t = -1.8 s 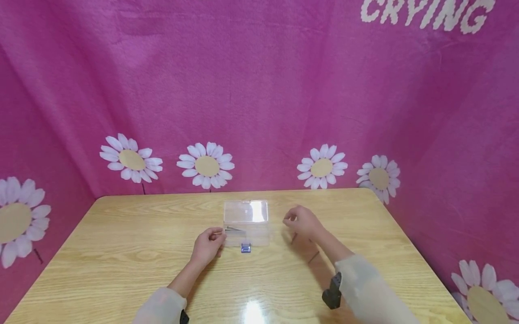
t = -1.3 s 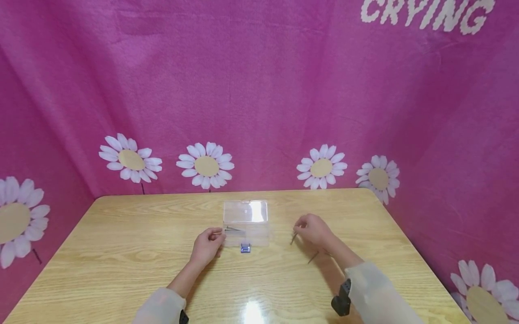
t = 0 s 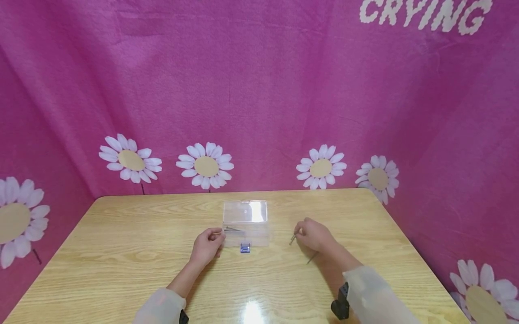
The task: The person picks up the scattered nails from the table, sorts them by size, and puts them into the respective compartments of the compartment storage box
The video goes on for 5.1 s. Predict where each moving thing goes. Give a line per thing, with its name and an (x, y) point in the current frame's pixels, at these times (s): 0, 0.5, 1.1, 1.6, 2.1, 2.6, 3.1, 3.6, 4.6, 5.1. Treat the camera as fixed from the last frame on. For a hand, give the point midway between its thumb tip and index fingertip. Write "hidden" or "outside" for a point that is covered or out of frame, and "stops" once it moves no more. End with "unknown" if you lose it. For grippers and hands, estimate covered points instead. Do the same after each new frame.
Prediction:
long metal nail: (293, 239) (290, 238) (288, 235) (286, 234) (279, 230) (271, 228) (262, 227) (254, 225) (240, 224) (234, 225)
right hand: (298, 232) (298, 232) (298, 235) (296, 234) (290, 230) (281, 229) (273, 228) (265, 226) (252, 226) (247, 224)

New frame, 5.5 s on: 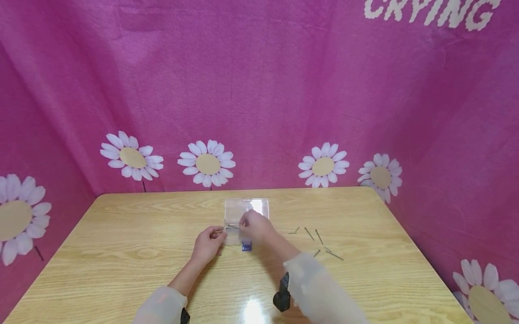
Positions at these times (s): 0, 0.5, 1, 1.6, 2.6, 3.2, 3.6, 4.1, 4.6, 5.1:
right hand: (246, 224) (246, 225) (245, 224) (247, 218) (276, 218) (301, 222) (315, 225) (322, 235) (328, 236) (327, 232)

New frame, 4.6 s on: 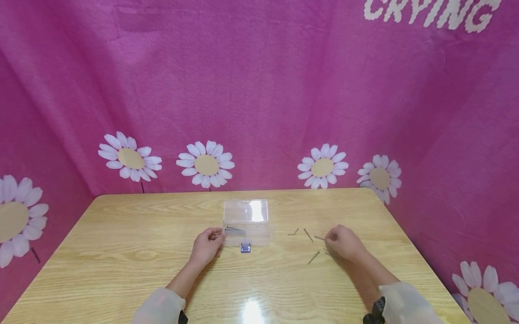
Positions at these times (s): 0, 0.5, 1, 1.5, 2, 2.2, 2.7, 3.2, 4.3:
medium metal nail: (321, 238) (320, 235) (314, 232) (305, 229) (296, 227) (294, 227) (286, 225) (279, 225) (262, 225)
right hand: (327, 237) (326, 234) (320, 230) (311, 228) (303, 226) (301, 225) (295, 224) (287, 224) (271, 224)

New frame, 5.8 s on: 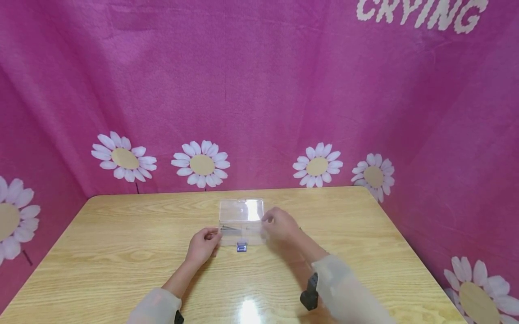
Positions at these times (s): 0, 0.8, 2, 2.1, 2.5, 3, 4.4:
medium metal nail: (303, 233) (303, 233) (303, 233) (303, 232) (303, 232) (303, 233) (294, 227)
right hand: (266, 220) (288, 223) (307, 232) (307, 232) (308, 232) (310, 231) (300, 226)

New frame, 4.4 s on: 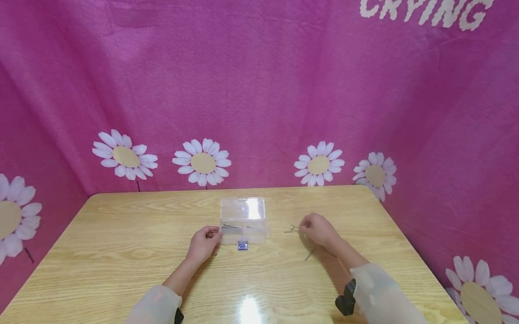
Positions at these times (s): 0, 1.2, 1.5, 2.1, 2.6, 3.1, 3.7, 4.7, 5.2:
medium metal nail: (295, 226) (276, 223) (270, 222) (262, 221) (255, 221) (251, 222) (251, 224) (251, 228) hidden
right hand: (301, 225) (284, 222) (279, 221) (271, 220) (264, 220) (261, 223) (260, 222) (261, 219) (273, 220)

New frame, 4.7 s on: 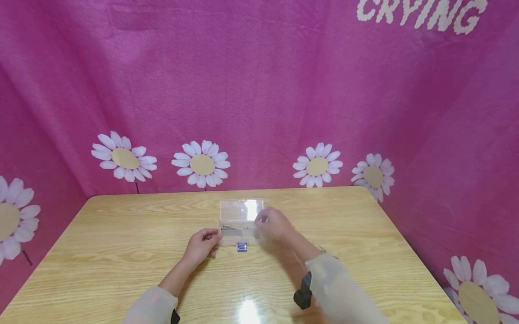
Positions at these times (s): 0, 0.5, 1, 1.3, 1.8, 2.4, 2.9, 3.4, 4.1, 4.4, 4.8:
right hand: (260, 220) (272, 221) (281, 226) (289, 230) (299, 238) (312, 245) stops

